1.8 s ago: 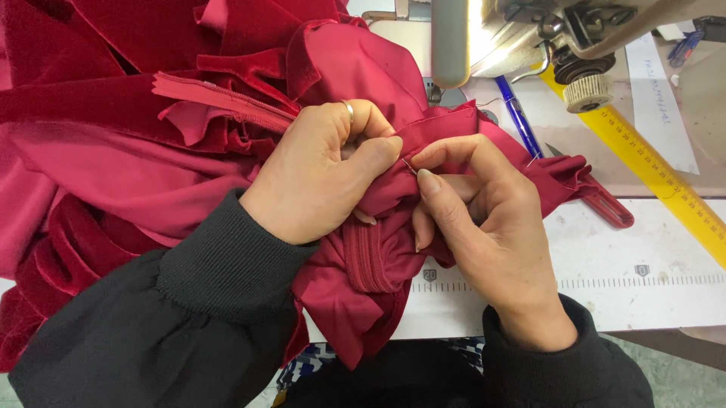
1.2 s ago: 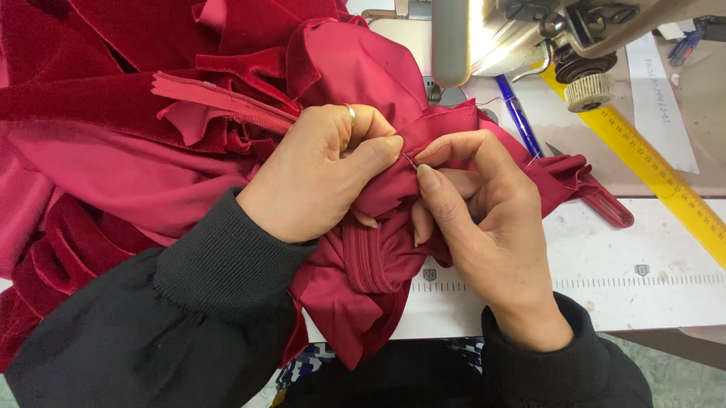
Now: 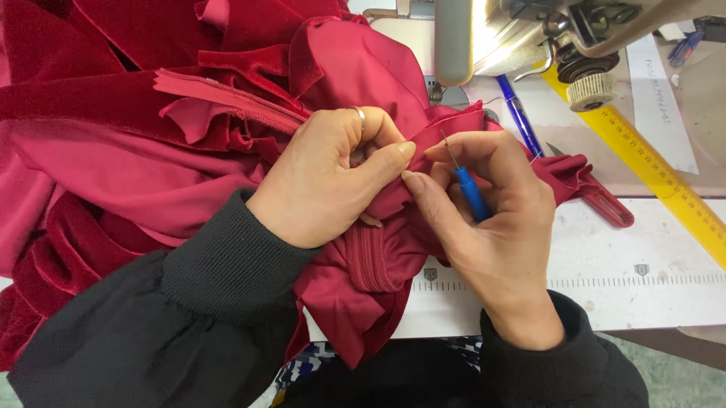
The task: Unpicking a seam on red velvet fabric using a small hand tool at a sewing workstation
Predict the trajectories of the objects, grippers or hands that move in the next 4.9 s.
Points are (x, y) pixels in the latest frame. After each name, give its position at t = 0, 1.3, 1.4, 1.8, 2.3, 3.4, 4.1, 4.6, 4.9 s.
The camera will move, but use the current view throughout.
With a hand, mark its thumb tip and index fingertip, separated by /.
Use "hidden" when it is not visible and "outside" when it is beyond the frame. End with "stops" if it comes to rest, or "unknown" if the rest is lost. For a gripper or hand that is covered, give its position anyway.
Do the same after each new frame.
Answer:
blue-handled seam ripper: (465, 181) (445, 162) (438, 164) (436, 164) (431, 162) (433, 162) (488, 134) (520, 159) (507, 163)
left hand: (410, 148)/(403, 174) (413, 129)/(386, 162) (412, 128)/(394, 160) (411, 127)/(399, 160) (417, 139)/(411, 157) (410, 136)/(408, 166) (416, 144)/(406, 170) (422, 146)/(414, 173) (429, 121)/(364, 165)
right hand: (408, 175)/(440, 159) (454, 167)/(445, 153) (445, 169)/(435, 154) (441, 170)/(433, 156) (434, 168)/(431, 155) (439, 168)/(431, 155) (482, 143)/(478, 146) (491, 137)/(499, 146) (464, 142)/(469, 155)

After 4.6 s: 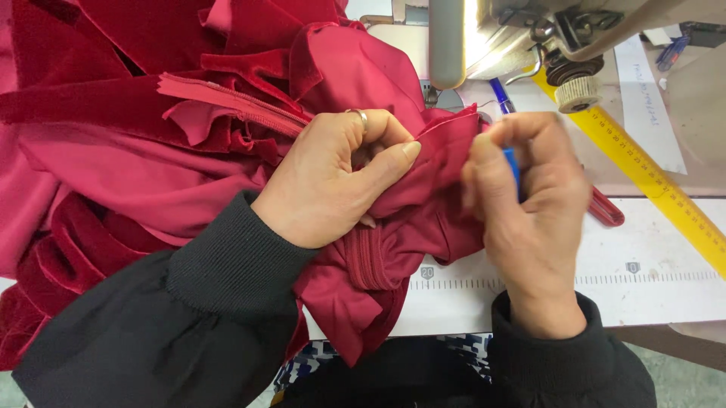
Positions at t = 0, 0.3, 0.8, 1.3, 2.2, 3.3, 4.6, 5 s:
blue-handled seam ripper: (509, 161) (497, 165) (461, 163) (426, 161) (418, 161) (431, 154) (419, 164) (418, 166)
left hand: (415, 148)/(408, 174) (421, 124)/(359, 167) (414, 152)/(392, 161) (401, 132)/(395, 164) (405, 142)/(397, 162) (397, 141)/(404, 158) (401, 145)/(393, 170) (396, 145)/(389, 170)
right hand: (481, 140)/(489, 149) (455, 145)/(461, 157) (489, 153)/(468, 137) (433, 163)/(421, 153) (424, 167)/(422, 158) (438, 154)/(427, 145) (427, 165)/(425, 157) (425, 166)/(418, 159)

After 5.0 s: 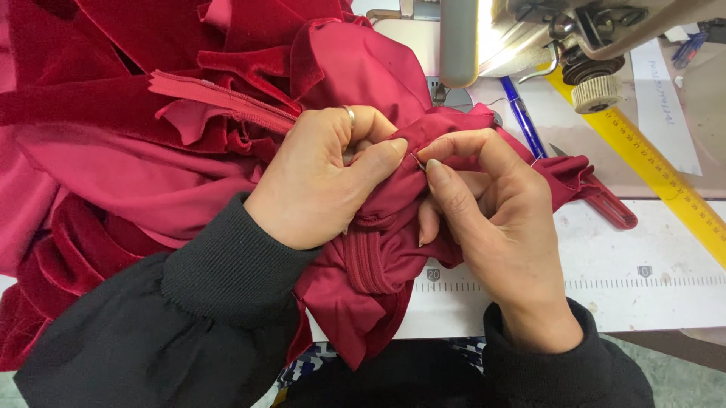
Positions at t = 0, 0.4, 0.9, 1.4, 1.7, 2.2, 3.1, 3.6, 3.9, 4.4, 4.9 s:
red velvet garment with lining and zipper: (391, 204) (391, 205) (396, 206) (407, 213) (410, 214) (407, 200) stops
blue-handled seam ripper: (424, 168) (422, 168) (424, 161) (441, 175) (442, 173) (444, 168) (436, 169) stops
left hand: (402, 146)/(395, 171) (401, 147)/(391, 175) (411, 147)/(407, 180) (424, 162)/(418, 190) (417, 172)/(403, 201) (415, 135)/(407, 163) (417, 144)/(407, 167) (414, 144)/(408, 168) (415, 142)/(404, 169) stops
right hand: (431, 169)/(425, 160) (429, 168)/(423, 161) (432, 162)/(439, 165) (451, 168)/(455, 173) (455, 168)/(454, 174) (451, 165)/(435, 162) (444, 168)/(436, 162) stops

